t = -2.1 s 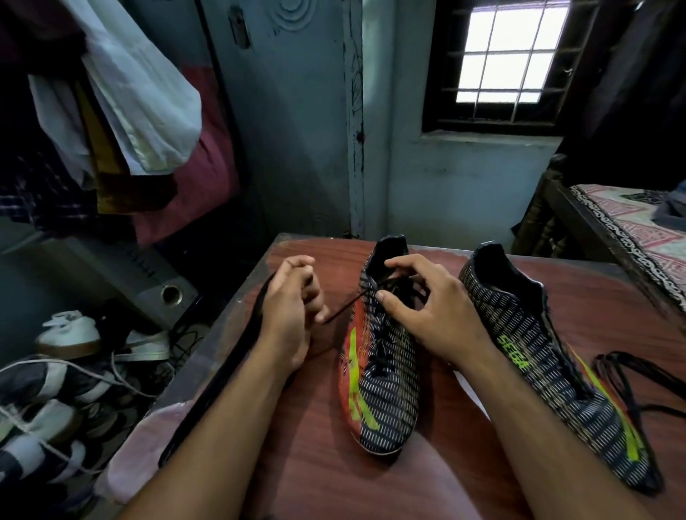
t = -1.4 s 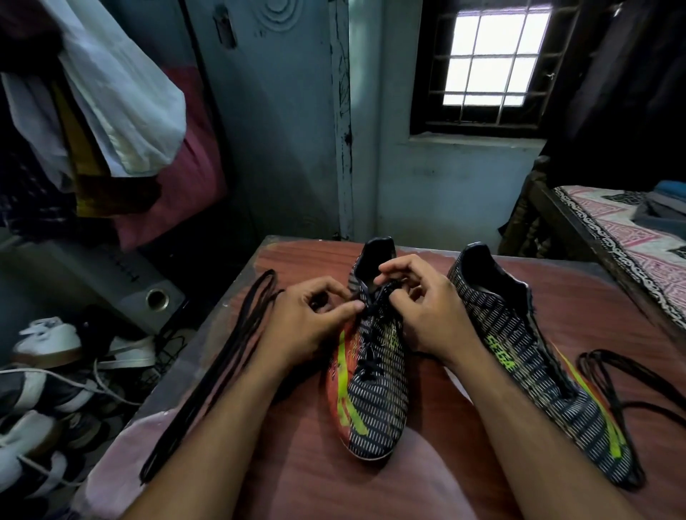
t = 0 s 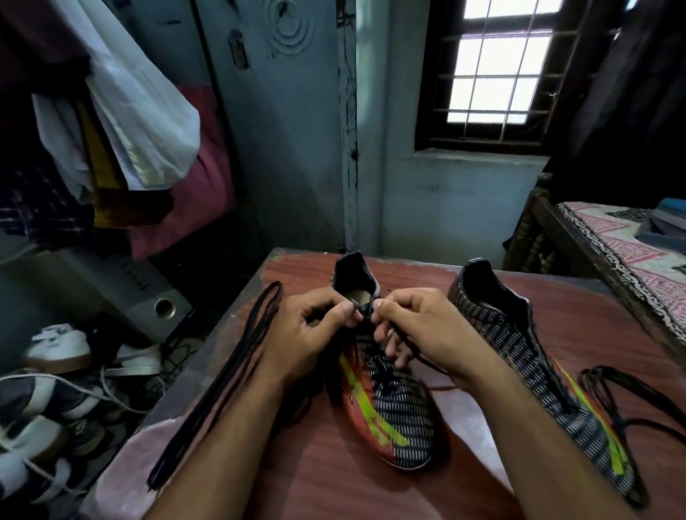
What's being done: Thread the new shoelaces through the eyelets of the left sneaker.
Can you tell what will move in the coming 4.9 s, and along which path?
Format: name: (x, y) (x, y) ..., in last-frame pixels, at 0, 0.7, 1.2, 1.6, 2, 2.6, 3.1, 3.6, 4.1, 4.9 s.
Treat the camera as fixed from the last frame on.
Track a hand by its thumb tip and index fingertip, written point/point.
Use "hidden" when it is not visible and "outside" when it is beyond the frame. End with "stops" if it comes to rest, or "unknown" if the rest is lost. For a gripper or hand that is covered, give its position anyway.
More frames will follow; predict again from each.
black shoelace: (375, 327) (341, 287) (322, 192) (339, 234) (347, 313) (356, 319) (363, 318) (368, 330) (377, 327) (390, 332)
left hand: (348, 301)/(357, 316) (343, 294)/(352, 285) (348, 295)/(356, 292) (351, 298)/(346, 294) (325, 293)/(332, 306) (342, 295)/(348, 296) (347, 291)/(348, 291) (354, 314)/(363, 307) (354, 322)/(356, 296) (379, 331)/(381, 320)
right hand: (376, 302)/(374, 324) (386, 237)/(377, 251) (361, 118)/(347, 140) (370, 158)/(358, 176) (346, 261)/(347, 278) (364, 263)/(356, 264) (375, 285)/(365, 279) (393, 326)/(384, 316) (396, 310)/(398, 304) (382, 335)/(388, 329)

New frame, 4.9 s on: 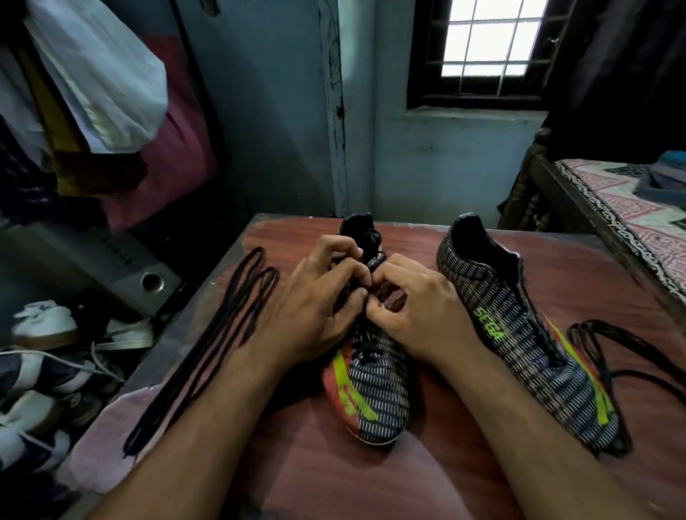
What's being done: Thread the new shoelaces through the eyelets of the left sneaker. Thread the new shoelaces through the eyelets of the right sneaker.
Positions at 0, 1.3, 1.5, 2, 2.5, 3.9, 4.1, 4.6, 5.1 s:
black patterned sneaker with orange side: (367, 352) (368, 343) (369, 342) (373, 334) (375, 336) (374, 273) (364, 293) stops
black patterned sneaker with orange side: (523, 332) (523, 332) (523, 332) (523, 332) (523, 332) (507, 309) (494, 335) (511, 342) (511, 342)
black shoelace: (613, 356) (613, 356) (613, 356) (613, 356) (613, 356) (613, 356) (613, 356) (613, 356) (624, 367)
left hand: (362, 293)/(364, 281) (339, 277)/(350, 272) (330, 275)/(345, 265) (320, 253)/(334, 255) (329, 262)/(349, 249) (415, 350)/(398, 277) (444, 359)/(443, 290) (668, 482)/(674, 444) outside
right hand: (366, 296)/(372, 290) (384, 281)/(369, 263) (375, 271)/(358, 265) (380, 245)/(372, 244) (387, 243)/(368, 222) (492, 371)/(523, 304) (473, 399)/(485, 332) outside outside

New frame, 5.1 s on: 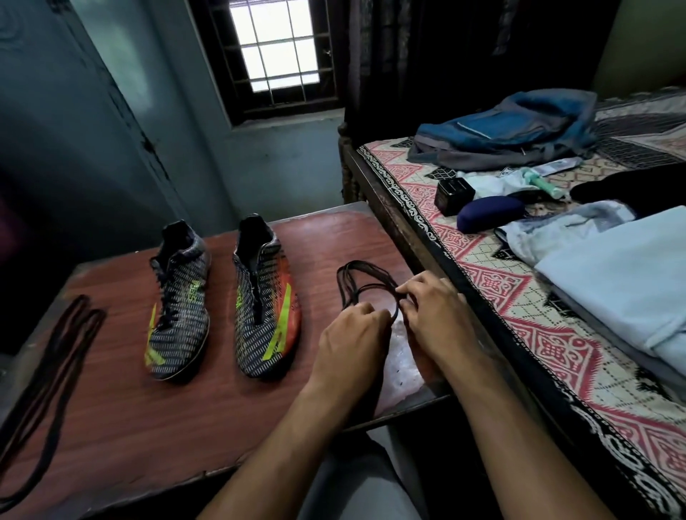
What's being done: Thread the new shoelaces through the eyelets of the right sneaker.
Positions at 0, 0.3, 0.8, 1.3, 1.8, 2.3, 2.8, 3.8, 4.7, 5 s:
black shoelace: (370, 284) (371, 289) (375, 282) (376, 287) (367, 290) (368, 297) stops
left hand: (380, 327)/(380, 335) (357, 314)/(366, 302) (368, 308)/(373, 298) (358, 309)/(362, 301) (332, 327)/(329, 312) (293, 332)/(297, 322) (246, 320)/(241, 303) (260, 331)/(261, 312) stops
right hand: (400, 299)/(396, 290) (403, 291)/(402, 291) (405, 294)/(402, 288) (385, 310)/(384, 303) (331, 315)/(329, 308) (306, 327)/(300, 328) (272, 311)/(268, 304) (281, 317)/(272, 303) (288, 320)/(256, 295) (280, 321)/(262, 295)

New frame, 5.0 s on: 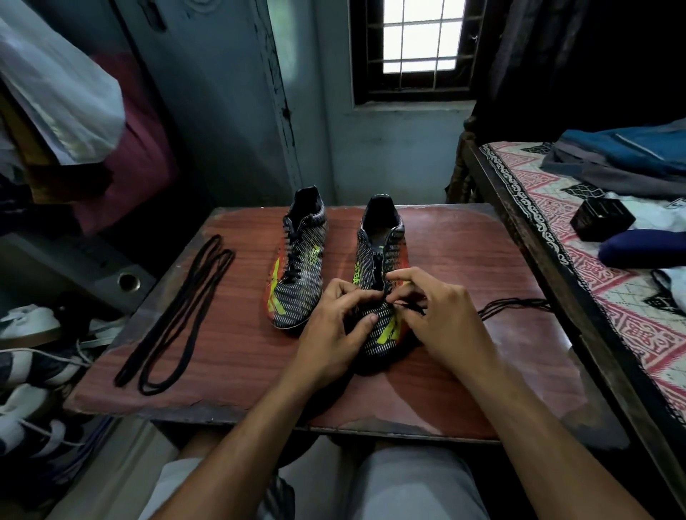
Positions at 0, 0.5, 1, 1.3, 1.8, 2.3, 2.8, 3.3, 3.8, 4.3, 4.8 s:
black patterned sneaker with orange side: (381, 277) (377, 272) (381, 282) (381, 282) (375, 279) (364, 282) (362, 283) (361, 284) (368, 287) stops
black shoelace: (493, 308) (496, 307) (501, 308) (503, 309) (495, 308) (487, 308) (437, 322) (438, 319) (443, 320) (447, 323) (453, 330)
left hand: (375, 313)/(381, 289) (386, 302)/(381, 292) (381, 295)/(371, 299) (365, 284)/(363, 288) (380, 312)/(385, 289) (370, 310)/(372, 300) (372, 309)/(368, 293) (372, 312)/(355, 296) (373, 314)/(361, 310) stops
right hand: (396, 306)/(387, 276) (391, 302)/(388, 275) (395, 302)/(395, 288) (397, 297)/(399, 291) (399, 289)/(392, 285) (388, 291)/(382, 288) (374, 301)/(370, 299) (383, 310)/(383, 310) (388, 314)/(386, 316) (384, 320)/(379, 316) (387, 315)/(393, 317)

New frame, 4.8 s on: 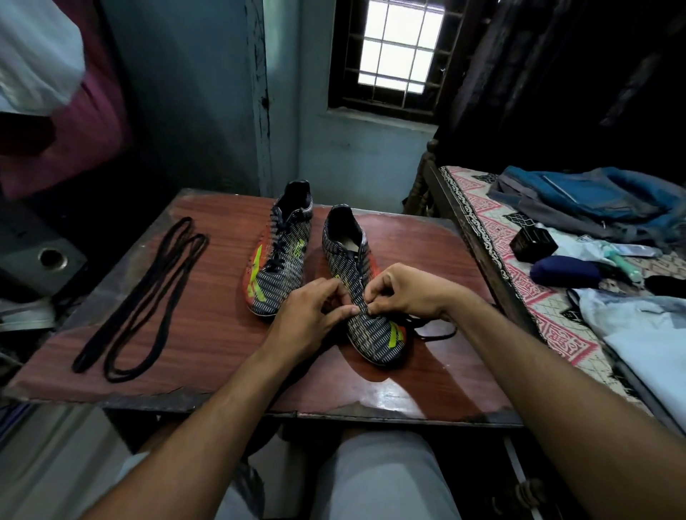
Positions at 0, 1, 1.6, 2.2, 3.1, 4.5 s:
black patterned sneaker with orange side: (361, 284) (364, 283) (379, 296) stops
black shoelace: (429, 327) (463, 307) (424, 316) (472, 310) (426, 331) (478, 315)
left hand: (358, 311)/(345, 307) (362, 315)/(361, 311) (345, 298)/(343, 289) (357, 302)/(352, 294) (364, 296)/(340, 273) (334, 297)/(337, 286)
right hand: (369, 312)/(375, 314) (366, 307)/(366, 314) (398, 318)/(393, 313) (398, 328)/(397, 327) (369, 297)/(364, 288) (359, 312)/(355, 307)

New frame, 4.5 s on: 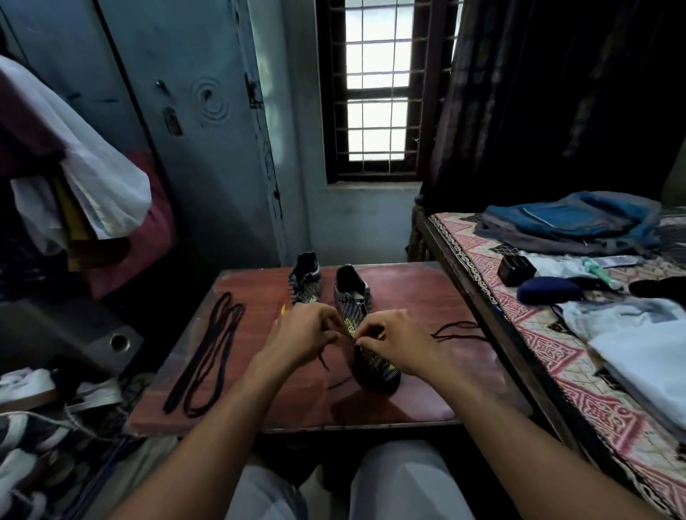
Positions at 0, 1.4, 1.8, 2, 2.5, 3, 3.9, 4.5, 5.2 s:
black patterned sneaker with orange side: (361, 322) (361, 322) (361, 322) (367, 323) (377, 321) (377, 321) (377, 321) (377, 321) (368, 310)
black shoelace: (445, 332) (390, 333) (393, 334) (396, 322) (410, 320) (418, 342) (426, 345) (428, 311) (410, 310)
left hand: (340, 334)/(341, 326) (364, 304)/(334, 280) (368, 315)/(353, 290) (394, 351)/(378, 316) (411, 267)/(411, 224) (403, 246)/(406, 244) (434, 293)/(434, 292) (421, 330)/(416, 330) (395, 333)/(387, 322)
right hand: (358, 342)/(355, 339) (375, 306)/(371, 299) (373, 304)/(366, 290) (382, 269)/(374, 259) (397, 175)/(402, 167) (410, 248)/(409, 231) (422, 311)/(409, 303) (453, 231)/(418, 233) (402, 268)/(410, 290)

